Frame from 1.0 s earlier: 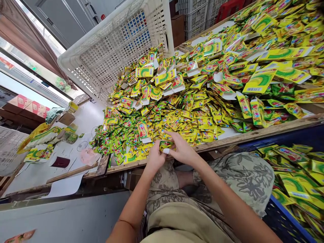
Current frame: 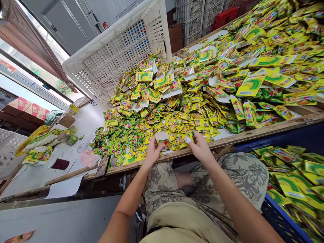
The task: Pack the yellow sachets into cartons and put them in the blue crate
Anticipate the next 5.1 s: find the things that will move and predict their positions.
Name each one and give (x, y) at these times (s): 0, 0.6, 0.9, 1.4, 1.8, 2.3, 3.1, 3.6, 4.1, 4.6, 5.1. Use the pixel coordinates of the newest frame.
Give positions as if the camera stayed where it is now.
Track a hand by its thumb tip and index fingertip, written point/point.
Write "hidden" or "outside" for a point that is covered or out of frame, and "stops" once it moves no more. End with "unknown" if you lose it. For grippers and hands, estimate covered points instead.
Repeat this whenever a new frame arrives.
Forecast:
bunch of yellow sachets: (190, 137) (165, 134) (163, 135) (164, 135) (164, 136) hidden hidden hidden hidden hidden hidden
left hand: (163, 144)/(161, 138) (168, 146)/(166, 143) (168, 147)/(165, 145) (167, 145)/(167, 144) (167, 145)/(165, 145) (167, 145)/(166, 140) (170, 148)/(166, 141) (169, 145)/(166, 138) (162, 138)/(163, 136) (162, 143)/(161, 140) (161, 142)/(161, 140)
right hand: (184, 137)/(185, 134) (168, 135)/(164, 133) (166, 136)/(164, 134) (166, 135)/(166, 132) (167, 135)/(162, 133) (170, 137)/(165, 138) (170, 143)/(167, 141) (168, 137)/(167, 137) (164, 138)/(166, 136) (167, 140)/(165, 141) (166, 139)/(166, 140)

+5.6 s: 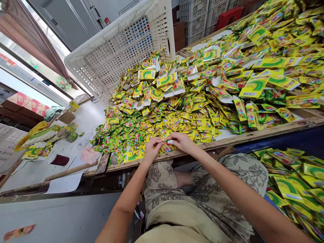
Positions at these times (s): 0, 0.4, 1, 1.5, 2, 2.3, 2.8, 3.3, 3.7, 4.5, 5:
yellow-green printed carton: (166, 146) (292, 159) hidden hidden hidden hidden hidden hidden hidden hidden hidden
bunch of yellow sachets: hidden hidden hidden (170, 130) (162, 137) (160, 139) (161, 143) (164, 147) (170, 144) (194, 135) (194, 134)
yellow-green printed carton: hidden hidden hidden hidden hidden hidden hidden hidden (116, 113) (170, 145) (173, 145)
left hand: (164, 144)/(164, 142) (146, 138)/(143, 135) (139, 141)/(135, 136) (145, 135)/(143, 137) (155, 138)/(155, 137) (157, 140)/(157, 138) (158, 141)/(160, 140) (161, 144)/(162, 146) (123, 114)/(113, 112) (168, 152)/(169, 142) (174, 154)/(169, 141)
right hand: (168, 142)/(166, 142) (203, 140)/(198, 132) (165, 126)/(161, 128) (169, 128)/(169, 127) (164, 135)/(166, 134) (163, 139)/(164, 137) (162, 145)/(163, 135) (164, 151)/(162, 147) (168, 147)/(168, 143) (186, 136)/(189, 132) (186, 136)/(190, 131)

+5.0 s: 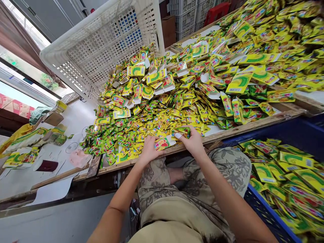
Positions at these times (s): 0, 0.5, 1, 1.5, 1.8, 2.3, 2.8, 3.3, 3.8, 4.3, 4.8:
bunch of yellow sachets: (183, 132) (172, 132) (162, 131) (156, 132) (155, 129) (152, 134) hidden hidden hidden hidden hidden
yellow-green printed carton: (164, 142) (161, 142) (160, 140) (156, 141) (155, 143) (153, 141) (154, 143) (156, 142) (155, 143) (156, 141) (158, 140)
left hand: (166, 152)/(160, 139) (161, 147)/(158, 135) (166, 144)/(157, 135) (160, 140)/(157, 138) (156, 140)/(155, 140) (158, 143)/(155, 138) (158, 143)/(156, 138) (161, 144)/(157, 138) stops
right hand: (176, 133)/(179, 128) (170, 137)/(170, 133) (164, 132)/(159, 129) (153, 132)/(155, 131) (155, 132)/(153, 130) (157, 133)/(154, 134) (156, 138)/(153, 139) (160, 138)/(157, 138) (155, 137)/(153, 136) (160, 137)/(157, 138) (162, 134)/(159, 135)

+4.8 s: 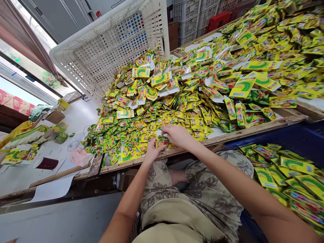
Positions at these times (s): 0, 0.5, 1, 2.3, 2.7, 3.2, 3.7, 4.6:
left hand: (167, 145)/(163, 140) (168, 144)/(162, 142) (163, 141)/(161, 137) (162, 146)/(158, 140) (165, 145)/(159, 137) (157, 138)/(161, 135) (155, 138)/(155, 138) (159, 140)/(158, 137)
right hand: (166, 134)/(163, 136) (159, 138)/(158, 138) (165, 139)/(162, 139) (163, 140)/(160, 140) (163, 138)/(159, 139) (163, 138)/(163, 132) (162, 135)/(161, 136) (165, 138)/(159, 137)

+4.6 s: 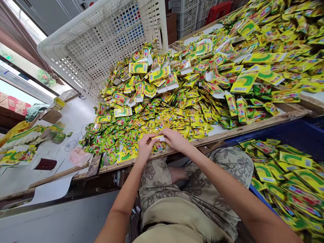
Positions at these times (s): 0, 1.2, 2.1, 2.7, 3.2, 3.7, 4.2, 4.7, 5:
bunch of yellow sachets: hidden hidden hidden hidden hidden (151, 136) (156, 137) (158, 140) (159, 140)
left hand: (157, 139)/(156, 136) (154, 138)/(156, 135) (156, 143)/(155, 143) (139, 135)/(138, 133) (140, 136)/(134, 132) unknown
right hand: (163, 137)/(158, 136) (162, 136)/(158, 136) (160, 141)/(156, 141) (189, 138)/(185, 130) (148, 129)/(147, 122) (155, 137)/(158, 134) (159, 139)/(164, 136) (163, 140)/(163, 136) (163, 140)/(165, 138)

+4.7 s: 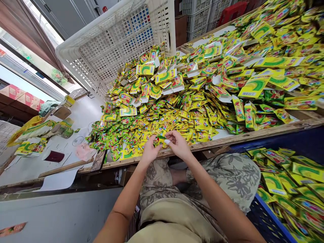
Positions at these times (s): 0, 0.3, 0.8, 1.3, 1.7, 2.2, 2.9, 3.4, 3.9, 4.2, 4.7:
bunch of yellow sachets: (161, 140) (162, 140) (163, 142) (165, 150) (170, 145) (182, 133) (165, 130) (163, 128) (161, 132) (162, 133) hidden
yellow-green printed carton: (128, 111) (128, 111) (128, 111) (128, 111) (128, 112) (131, 116) (163, 141) stops
left hand: (165, 144)/(161, 137) (165, 143)/(161, 136) (164, 147)/(164, 137) (167, 148)/(160, 149) (138, 118)/(137, 112) (138, 119)/(135, 115) (169, 146)/(166, 143) (170, 141)/(167, 137) (168, 142)/(166, 140) (168, 142)/(166, 139) (170, 142)/(168, 137)
right hand: (166, 140)/(166, 137) (166, 140)/(168, 139) (164, 146)/(163, 136) (164, 149)/(164, 144) (166, 147)/(166, 146) (175, 135)/(177, 133) (168, 133)/(162, 131) (168, 130)/(159, 125) (166, 132)/(161, 131) (167, 134)/(163, 133) (166, 136)/(164, 140)

